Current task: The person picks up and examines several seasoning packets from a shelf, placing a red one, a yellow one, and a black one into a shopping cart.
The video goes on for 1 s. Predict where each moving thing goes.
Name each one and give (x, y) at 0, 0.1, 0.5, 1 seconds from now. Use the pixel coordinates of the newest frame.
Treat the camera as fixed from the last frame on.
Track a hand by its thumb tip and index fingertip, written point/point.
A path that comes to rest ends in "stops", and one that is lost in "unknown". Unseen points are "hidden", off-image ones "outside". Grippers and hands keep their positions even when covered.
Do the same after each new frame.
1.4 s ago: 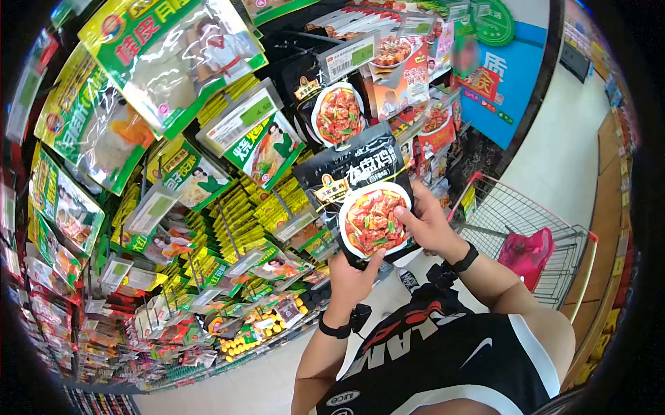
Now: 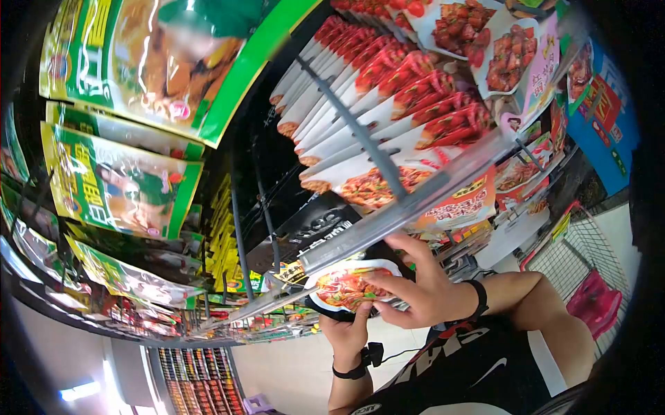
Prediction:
black chicken seasoning packet: (338, 259) (334, 251) (321, 237) (315, 233)
left hand: (368, 302)/(350, 286) (364, 294)/(345, 279) (363, 281)/(348, 265) (363, 297)/(320, 266)
right hand: (381, 302)/(371, 270) (373, 305)/(356, 275) (354, 311)/(328, 284) (342, 302)/(318, 275)

